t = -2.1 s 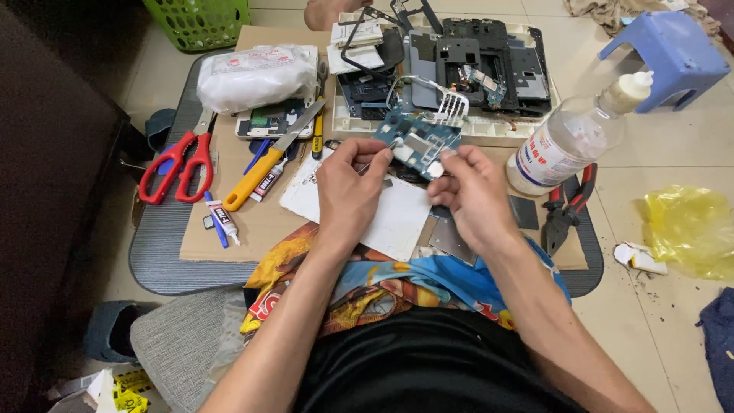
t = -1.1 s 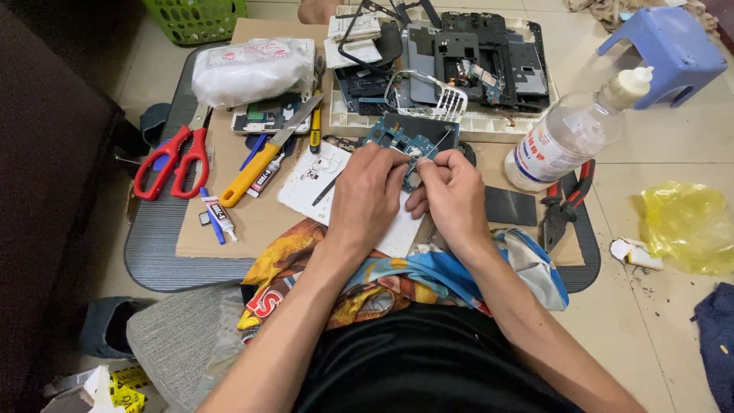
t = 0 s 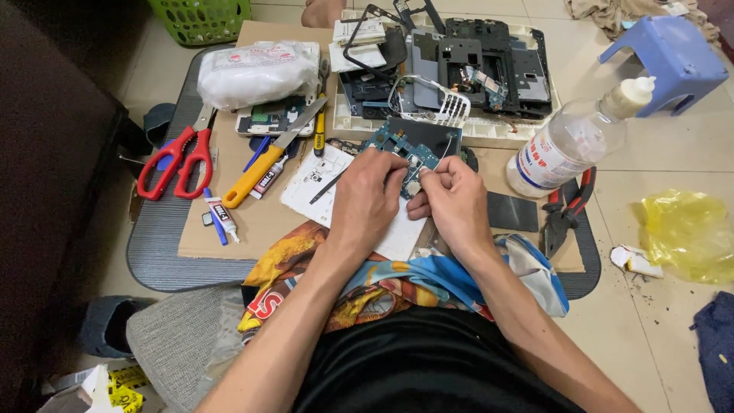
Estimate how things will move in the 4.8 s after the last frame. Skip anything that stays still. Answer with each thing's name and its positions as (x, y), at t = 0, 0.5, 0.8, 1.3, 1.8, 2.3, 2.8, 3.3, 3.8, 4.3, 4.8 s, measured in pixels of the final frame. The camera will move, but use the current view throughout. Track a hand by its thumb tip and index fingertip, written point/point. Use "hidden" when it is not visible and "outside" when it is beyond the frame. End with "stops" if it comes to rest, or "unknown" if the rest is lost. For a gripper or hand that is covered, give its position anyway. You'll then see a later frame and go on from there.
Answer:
thin black strip: (326, 189) (322, 194) (323, 195) (325, 196) (329, 194) (335, 188) (326, 195) (324, 197) (327, 203) (329, 204) (320, 199)
left hand: (402, 168)/(405, 165) (397, 160)/(395, 148) (401, 167)/(401, 159) (404, 170)/(408, 168) (405, 167)/(408, 168) (414, 177)/(415, 172) (407, 170)/(408, 165) (401, 166)/(403, 165) (406, 171)/(408, 171) (410, 171)/(410, 169) (406, 165)/(408, 166)

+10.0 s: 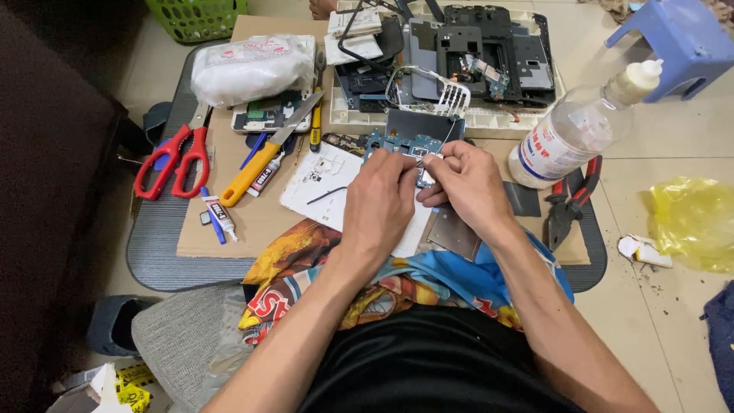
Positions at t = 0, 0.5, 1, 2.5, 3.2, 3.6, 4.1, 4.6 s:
blue-green phone circuit board: (408, 151) (410, 151) (411, 151) (424, 126) stops
left hand: (413, 170)/(412, 166) (413, 172)/(413, 167) (412, 167)/(413, 163) (425, 145)/(424, 141) (426, 141)/(417, 143) (426, 144)/(417, 145) (428, 149)/(422, 153) (429, 143)/(424, 151)
right hand: (428, 161)/(431, 161) (433, 159)/(427, 162) (433, 160)/(428, 166) (448, 137)/(438, 122) (447, 137)/(439, 125) (448, 138)/(440, 126) (448, 139)/(440, 129) (446, 138)/(439, 132)

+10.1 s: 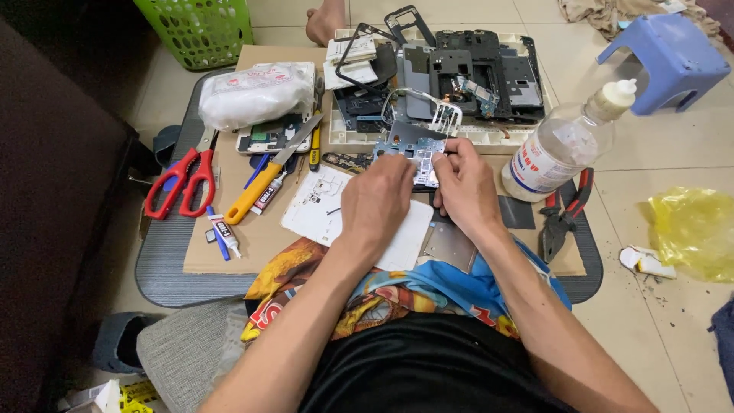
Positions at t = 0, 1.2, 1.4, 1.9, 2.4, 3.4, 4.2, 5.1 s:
right hand: (436, 158)/(432, 153) (437, 156)/(434, 153) (436, 157)/(433, 153) (430, 160)/(436, 150) (439, 157)/(437, 149) (438, 161)/(436, 148) (439, 162)/(437, 149) (445, 162)/(454, 137)

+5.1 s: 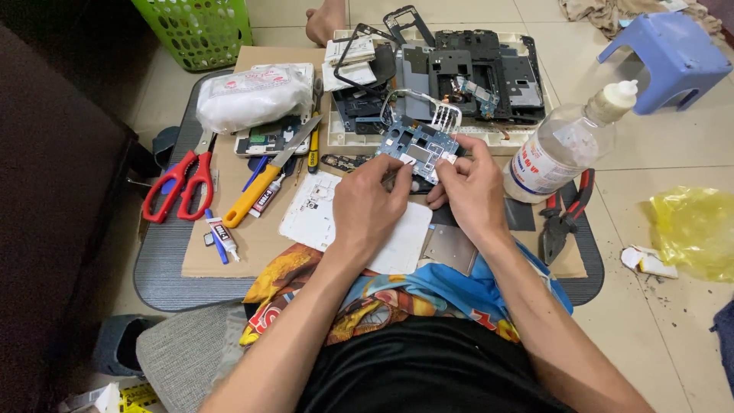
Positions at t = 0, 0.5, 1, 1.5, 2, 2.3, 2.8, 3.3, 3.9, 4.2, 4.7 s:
left hand: (404, 168)/(403, 170) (387, 191)/(387, 192) (400, 201)/(396, 204) (411, 170)/(411, 177) stops

